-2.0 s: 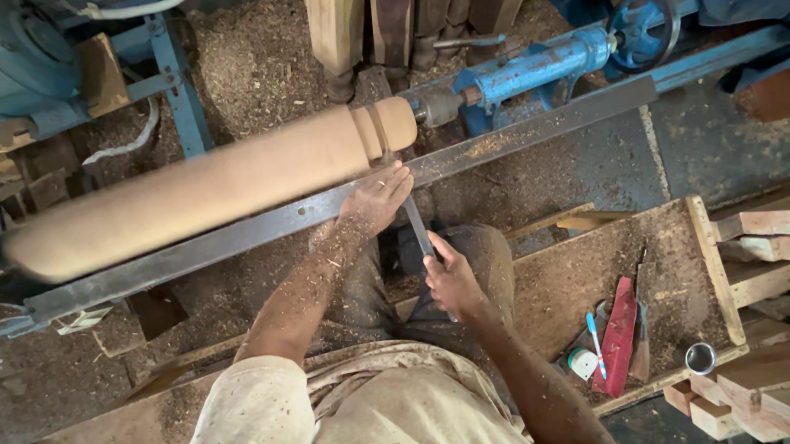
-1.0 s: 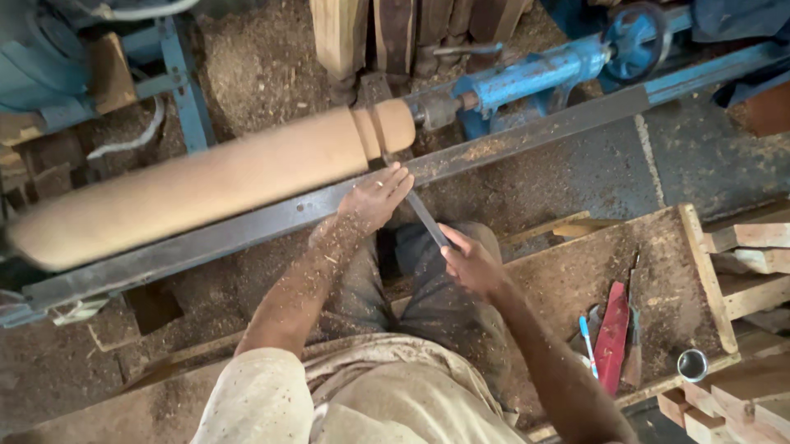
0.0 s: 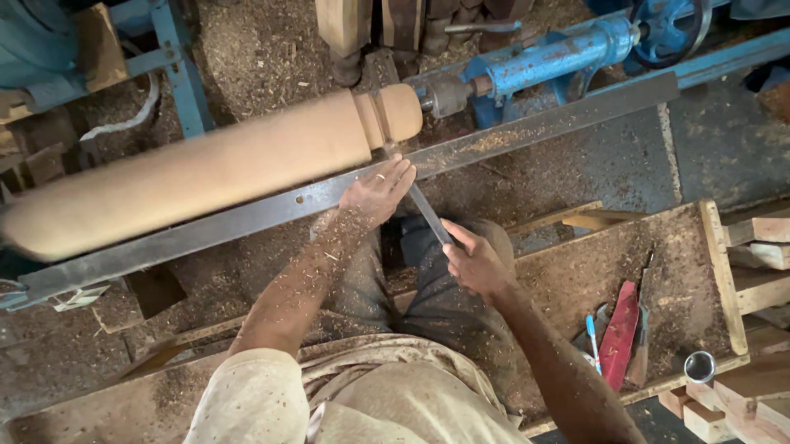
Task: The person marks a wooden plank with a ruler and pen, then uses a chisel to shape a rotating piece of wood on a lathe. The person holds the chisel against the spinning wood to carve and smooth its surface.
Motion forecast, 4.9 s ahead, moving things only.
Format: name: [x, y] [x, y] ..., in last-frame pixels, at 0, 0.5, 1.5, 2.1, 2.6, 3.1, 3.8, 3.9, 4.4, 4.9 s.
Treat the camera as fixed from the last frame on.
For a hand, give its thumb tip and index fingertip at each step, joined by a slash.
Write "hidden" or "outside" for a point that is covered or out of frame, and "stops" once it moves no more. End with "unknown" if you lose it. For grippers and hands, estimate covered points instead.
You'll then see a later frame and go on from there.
flat metal chisel: [430, 215] [425, 210] [416, 227] [409, 237] [411, 227] [427, 222] [393, 271] [399, 267] [431, 236] [430, 220]
left hand: [396, 191]/[410, 169] [395, 186]/[410, 165] [408, 183]/[413, 163] [401, 201]/[413, 179] [408, 191]/[409, 173] [397, 188]/[418, 162] [426, 297]/[408, 278] [439, 276]/[422, 261] [407, 221]/[423, 196] [412, 198]/[424, 177]
right hand: [446, 251]/[440, 226] [440, 246]/[435, 220] [424, 250]/[422, 226] [411, 269]/[414, 242] [415, 260]/[417, 233] [432, 245]/[428, 218] [434, 290]/[426, 268] [454, 283]/[444, 259] [438, 265]/[428, 263] [436, 250]/[434, 223]

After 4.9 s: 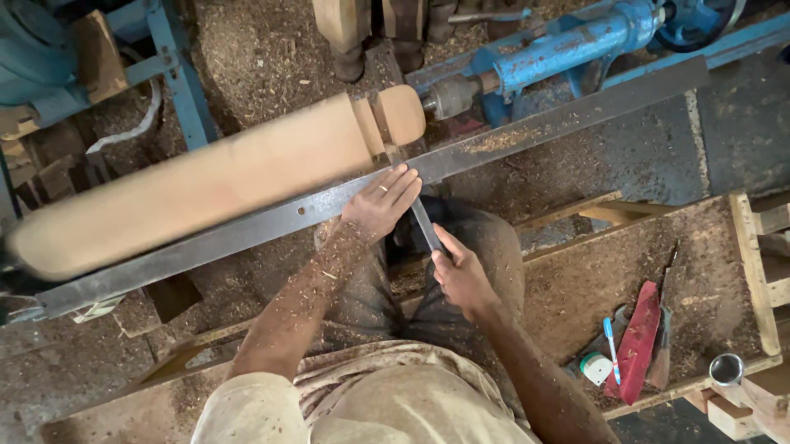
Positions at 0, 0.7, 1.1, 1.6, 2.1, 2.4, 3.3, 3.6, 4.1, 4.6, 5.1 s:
left hand: [406, 202]/[417, 181] [401, 198]/[419, 177] [399, 196]/[420, 175] [397, 194]/[417, 172] [406, 193]/[424, 173] [408, 196]/[422, 174] [405, 191]/[422, 169] [402, 187]/[422, 165] [405, 174]/[415, 155] [434, 186]/[423, 169] [420, 187]/[423, 166]

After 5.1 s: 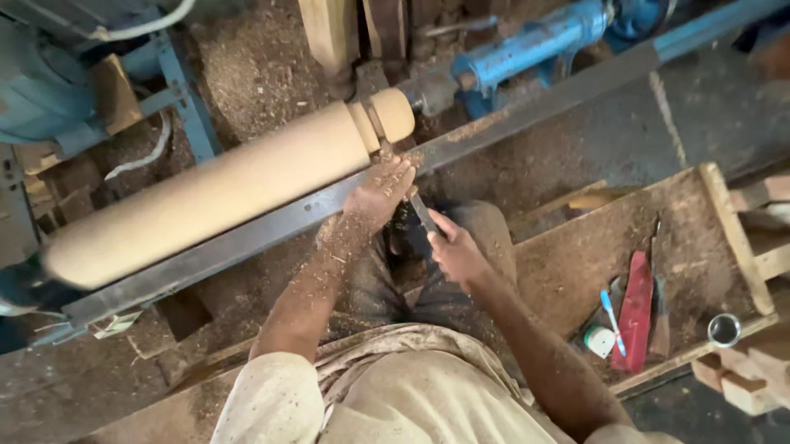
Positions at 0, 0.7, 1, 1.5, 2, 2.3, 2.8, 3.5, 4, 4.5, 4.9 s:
flat metal chisel: [426, 218] [433, 215] [429, 230] [446, 215] [444, 202] [449, 201] [453, 197] [444, 202] [450, 199] stops
left hand: [412, 185]/[413, 165] [398, 192]/[423, 166] [396, 258]/[396, 231] [422, 195]/[444, 170] [423, 180]/[432, 159] [423, 179]/[432, 157] [423, 174]/[432, 153] [426, 180]/[437, 156] [425, 177]/[436, 153] [423, 171]/[434, 150] [428, 165]/[435, 146]
right hand: [428, 235]/[424, 211] [439, 235]/[434, 212] [440, 253]/[444, 230] [450, 239]/[447, 220] [453, 236]/[452, 210] [458, 231]/[454, 204] [465, 224]/[458, 198] [453, 234]/[452, 210] [459, 228]/[456, 203] [463, 225]/[457, 201] [463, 223]/[455, 199]

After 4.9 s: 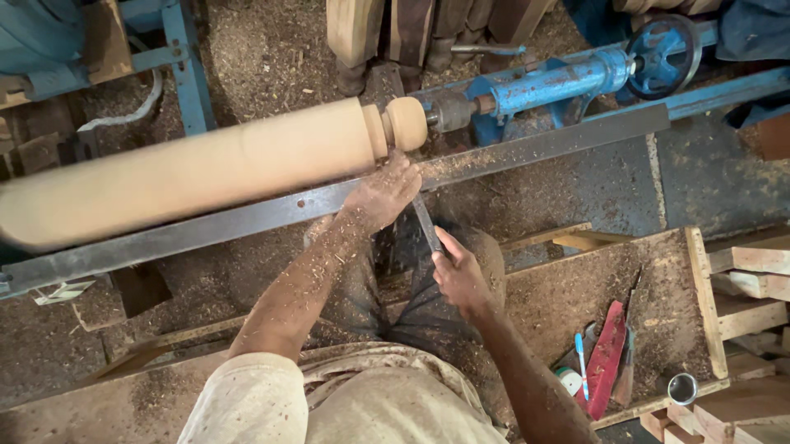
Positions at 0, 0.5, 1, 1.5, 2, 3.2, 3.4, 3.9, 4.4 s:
left hand: [409, 189]/[420, 172] [414, 195]/[427, 177] [410, 199]/[424, 179] [410, 197]/[423, 178] [408, 196]/[422, 175] [398, 203]/[409, 184] [397, 198]/[409, 180] stops

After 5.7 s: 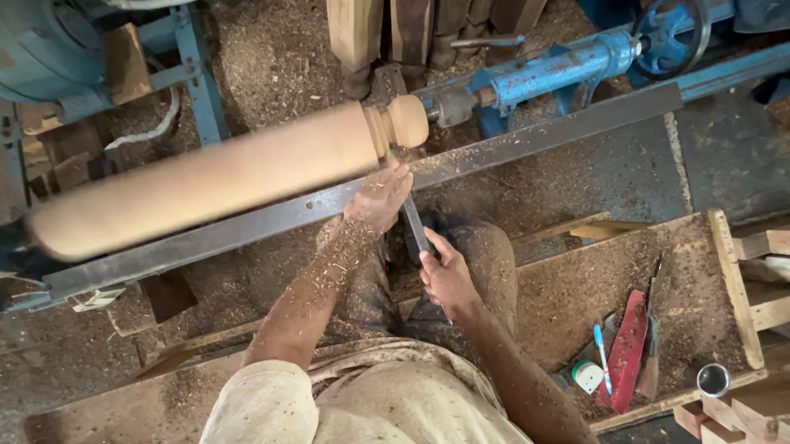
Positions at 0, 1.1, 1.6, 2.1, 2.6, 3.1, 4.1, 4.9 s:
flat metal chisel: [416, 224] [425, 228] [418, 227] [425, 229] [437, 221] [446, 218] [447, 219] [451, 213]
left hand: [391, 200]/[409, 175] [394, 203]/[409, 180] [393, 200]/[408, 177] [417, 195]/[432, 177] [422, 197]/[432, 179] [420, 195]/[430, 176] [427, 197]/[436, 178] [423, 191]/[432, 172]
right hand: [422, 255]/[423, 232] [439, 256]/[436, 234] [425, 257]/[423, 234] [424, 259]/[429, 236] [442, 257]/[441, 233] [457, 248]/[454, 224] [457, 253]/[455, 228] [467, 243]/[459, 218]

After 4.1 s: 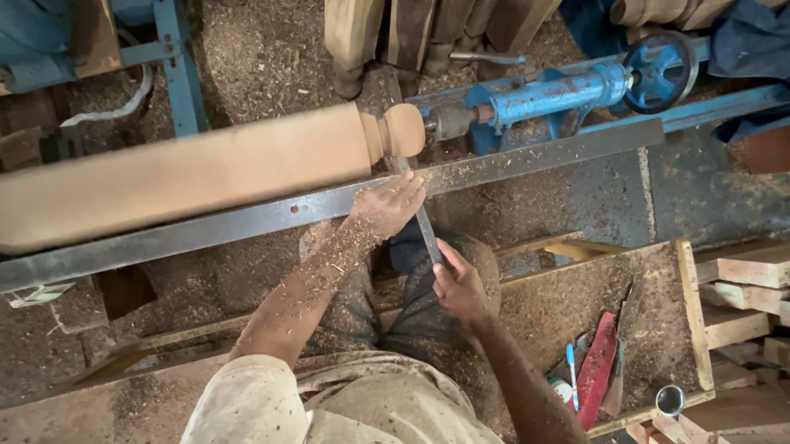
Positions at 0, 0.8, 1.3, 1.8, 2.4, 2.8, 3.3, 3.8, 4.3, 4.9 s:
flat metal chisel: [427, 232] [432, 226] [423, 231] [432, 228] [439, 223] [452, 223] [462, 216] stops
left hand: [408, 208]/[419, 189] [405, 201]/[417, 182] [412, 202]/[424, 188] [410, 203]/[423, 186] [412, 198]/[423, 179] [419, 198]/[433, 180] [436, 189]/[448, 171] [437, 186]/[448, 168] [442, 184]/[450, 165] [443, 188]/[450, 162]
right hand: [435, 267]/[434, 241] [445, 259]/[439, 232] [427, 269]/[428, 244] [443, 262]/[441, 235] [454, 255]/[451, 228] [468, 252]/[460, 225] [476, 251]/[469, 226] [467, 248]/[464, 222] [465, 245]/[463, 220] [465, 242]/[462, 218]

